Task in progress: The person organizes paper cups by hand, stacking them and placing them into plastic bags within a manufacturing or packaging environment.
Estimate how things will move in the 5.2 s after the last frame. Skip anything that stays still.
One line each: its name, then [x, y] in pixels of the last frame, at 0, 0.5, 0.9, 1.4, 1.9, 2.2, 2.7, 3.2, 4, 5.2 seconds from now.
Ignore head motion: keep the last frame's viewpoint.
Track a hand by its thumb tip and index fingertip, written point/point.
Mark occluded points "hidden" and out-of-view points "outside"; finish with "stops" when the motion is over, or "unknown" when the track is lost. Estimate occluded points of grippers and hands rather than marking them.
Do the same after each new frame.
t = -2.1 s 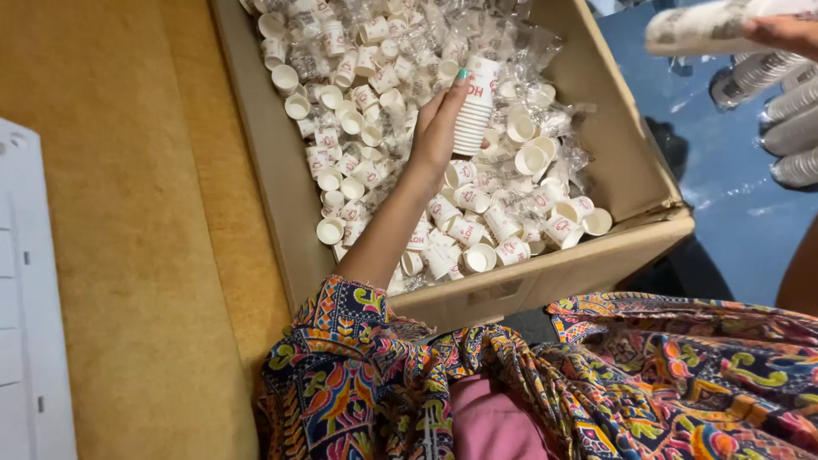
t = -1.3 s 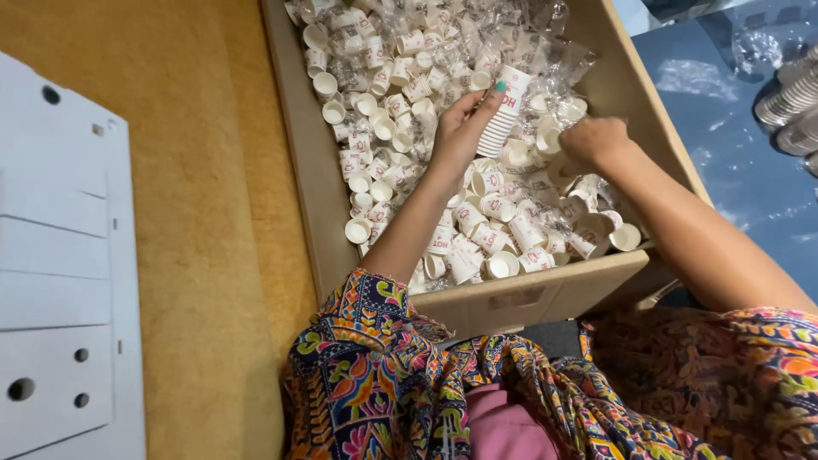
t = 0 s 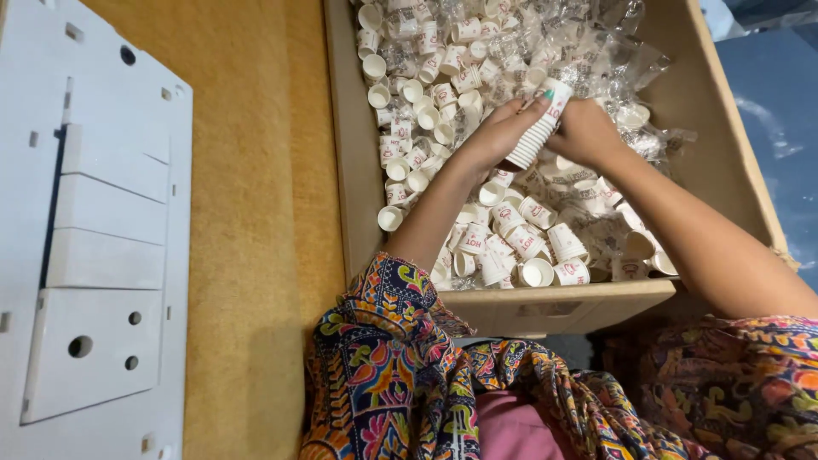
stack of white paper cups: [538, 124] [534, 121] [513, 80] [528, 93] [542, 107] [542, 112] [543, 117] [555, 142] [547, 133] [563, 154]
white paper cup with red print: hidden hidden hidden hidden [575, 63] [575, 60] [564, 45] [567, 90] [598, 58] hidden
white paper cup with red print: hidden hidden hidden hidden [614, 56] [605, 85] [612, 67] [610, 89] [638, 68] hidden
left hand: [543, 100]/[545, 115] [541, 96]/[536, 98] [503, 57]/[515, 67] [517, 65]/[531, 78] [538, 80]/[548, 97] [538, 81]/[551, 84] [547, 90]/[557, 92] [563, 120]/[564, 133] [553, 101]/[550, 110] [583, 134]/[568, 117]
right hand: [547, 137]/[561, 125] [588, 76]/[586, 54] [501, 167]/[493, 151] [519, 193]/[500, 161] [598, 72]/[604, 44] [589, 94]/[596, 36] [601, 87]/[586, 44] [597, 108]/[572, 70] [628, 52]/[634, 31] [611, 46]/[539, 81]

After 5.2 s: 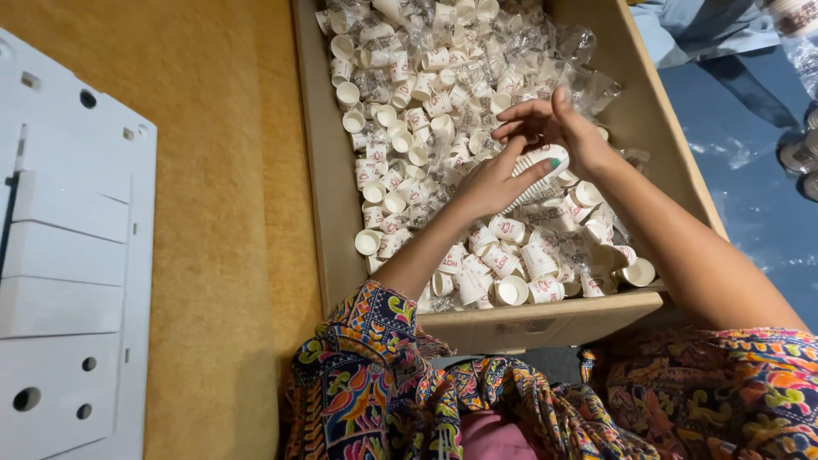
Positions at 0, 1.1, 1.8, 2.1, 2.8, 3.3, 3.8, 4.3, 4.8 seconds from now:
stack of white paper cups: [534, 179] [533, 162] [530, 159] [521, 152] [507, 137] [513, 153] [511, 142] [512, 158] [507, 139]
white paper cup with red print: hidden [543, 119] [571, 83] [541, 89] [512, 101] hidden hidden hidden hidden
white paper cup with red print: hidden hidden hidden hidden [522, 172] [534, 89] [522, 106] hidden hidden
white paper cup with red print: hidden hidden hidden hidden hidden hidden hidden [540, 101] [517, 101]
left hand: [552, 161]/[537, 144] [532, 136]/[537, 140] [532, 137]/[530, 128] [522, 126]/[511, 122] [497, 116]/[506, 117] [512, 130]/[513, 127] [507, 125]/[507, 111] [514, 140]/[513, 130] [503, 128]/[498, 99]
right hand: [570, 81]/[506, 112] [562, 113]/[565, 109] [589, 75]/[602, 86] [569, 95]/[568, 95] [521, 189]/[513, 158] [558, 100]/[562, 93] [561, 148]/[561, 133] [558, 113]/[560, 108] [560, 156]/[548, 146]

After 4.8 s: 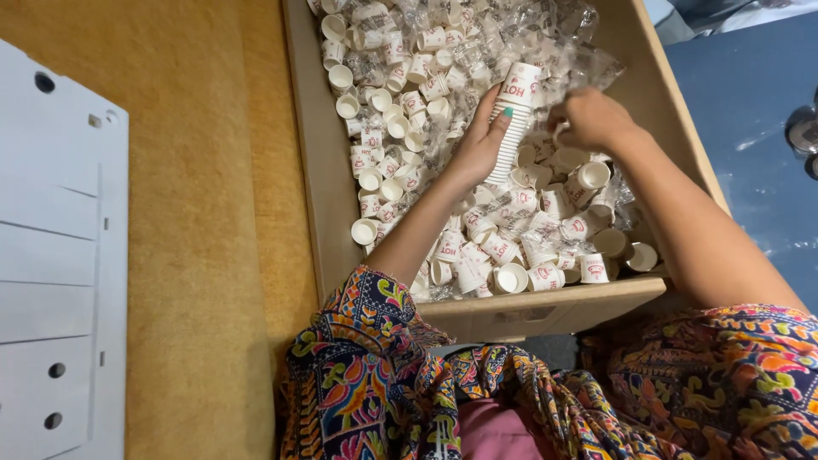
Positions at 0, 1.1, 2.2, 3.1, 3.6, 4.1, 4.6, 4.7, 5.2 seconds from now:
stack of white paper cups: [510, 124] [526, 136] [523, 131] [534, 130] [526, 124] [555, 62] outside outside outside
left hand: [506, 111]/[501, 81] [526, 126]/[515, 93] [521, 124]/[505, 87] [528, 129]/[526, 91] [522, 122]/[515, 82] [530, 109]/[520, 53] [550, 202]/[557, 181] [543, 227]/[569, 199] [585, 196]/[579, 162]
right hand: [565, 140]/[552, 130] [581, 86]/[576, 44] [564, 77]/[567, 61] [571, 81]/[578, 75] [582, 72]/[579, 58] [524, 149]/[572, 24] [750, 205]/outside [739, 226]/[814, 195] outside

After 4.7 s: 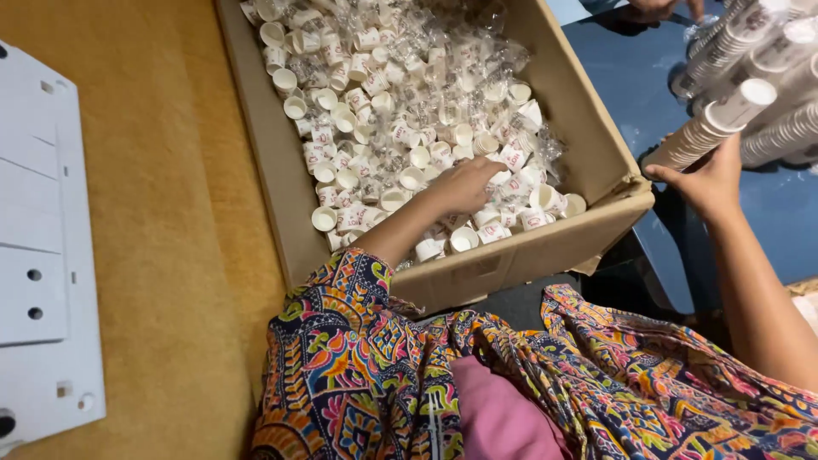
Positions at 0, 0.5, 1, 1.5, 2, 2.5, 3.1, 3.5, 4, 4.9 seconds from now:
stack of white paper cups: [703, 132] [717, 157] [717, 157] [717, 157] [717, 157] [717, 157] [717, 157] [717, 157] [717, 157] [756, 147]
clear plastic sleeve bag: hidden [512, 142] [518, 125] [581, 94] [601, 147] [584, 158] outside outside [735, 130] [735, 131]
left hand: [486, 196]/[504, 166] [511, 156]/[502, 129] [504, 107]/[503, 108] [527, 155]/[532, 118] [535, 156]/[534, 148] [513, 140]/[521, 135] [751, 79]/[743, 86] [755, 90]/[740, 98] [671, 152]/[663, 145] [694, 159]/[675, 154]
right hand: [650, 165]/[700, 125] [731, 175]/[815, 135] [559, 132]/[543, 152] [563, 124]/[556, 117] [579, 132]/[546, 135] [568, 136]/[558, 117] [813, 82]/[817, 91] outside [713, 165]/[723, 157] [717, 162]/[718, 166]

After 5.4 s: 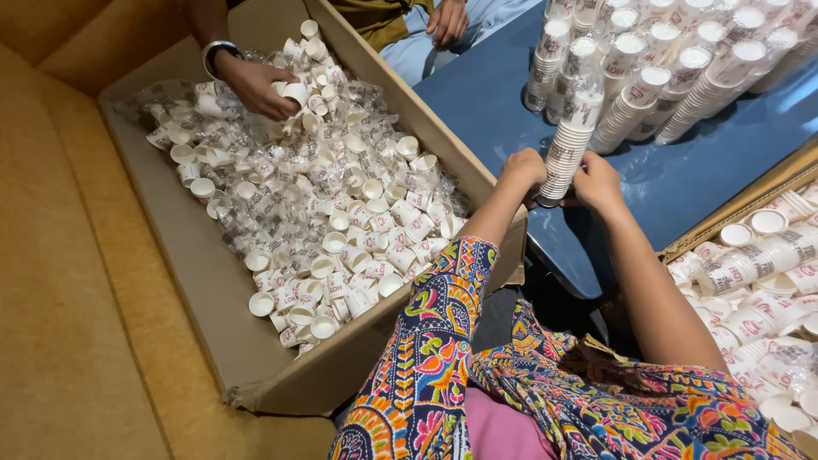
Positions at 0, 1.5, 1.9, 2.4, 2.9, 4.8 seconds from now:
stack of white paper cups: [570, 147] [579, 193] [536, 206] [530, 220] [527, 220] [566, 166]
clear plastic sleeve bag: [573, 135] [583, 183] [541, 196] [527, 207] [524, 209] [575, 156]
left hand: [536, 184]/[536, 186] [553, 133]/[548, 128] [554, 164]/[559, 154] [556, 192]/[553, 157] [561, 186]/[559, 159] [332, 171]/[330, 165]
right hand: [569, 161]/[567, 158] [603, 125]/[580, 136] [592, 126]/[582, 131] [565, 136]/[563, 143] [565, 134]/[565, 141] [623, 102]/[608, 112]

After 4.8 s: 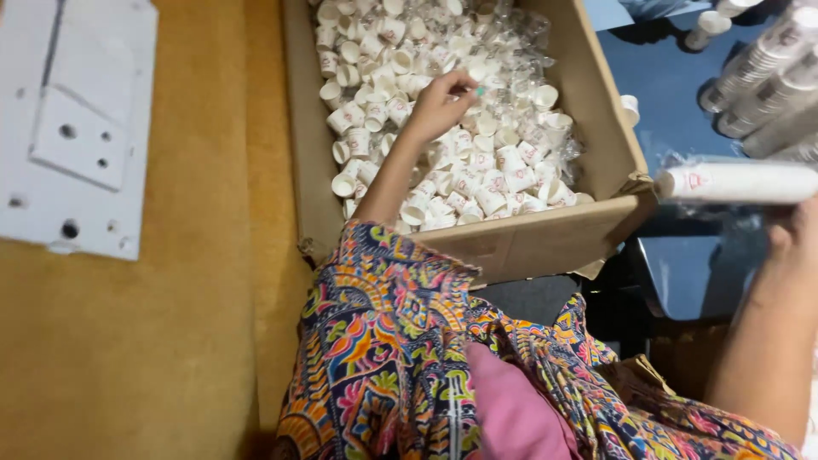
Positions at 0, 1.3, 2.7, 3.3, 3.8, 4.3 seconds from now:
stack of white paper cups: [741, 183] [629, 197] [779, 154] [783, 193] [789, 174] [752, 204]
clear plastic sleeve bag: [741, 183] [629, 197] [779, 154] [783, 193] [789, 174] [752, 204]
left hand: [476, 94]/[476, 87] [676, 186]/[696, 140] [625, 124]/[599, 104] [568, 108]/[550, 104] [431, 79]/[381, 104] [372, 73]/[341, 54]
right hand: outside [681, 172]/[683, 170] [817, 161]/outside [790, 185]/outside [800, 168]/outside [477, 110]/[479, 86]

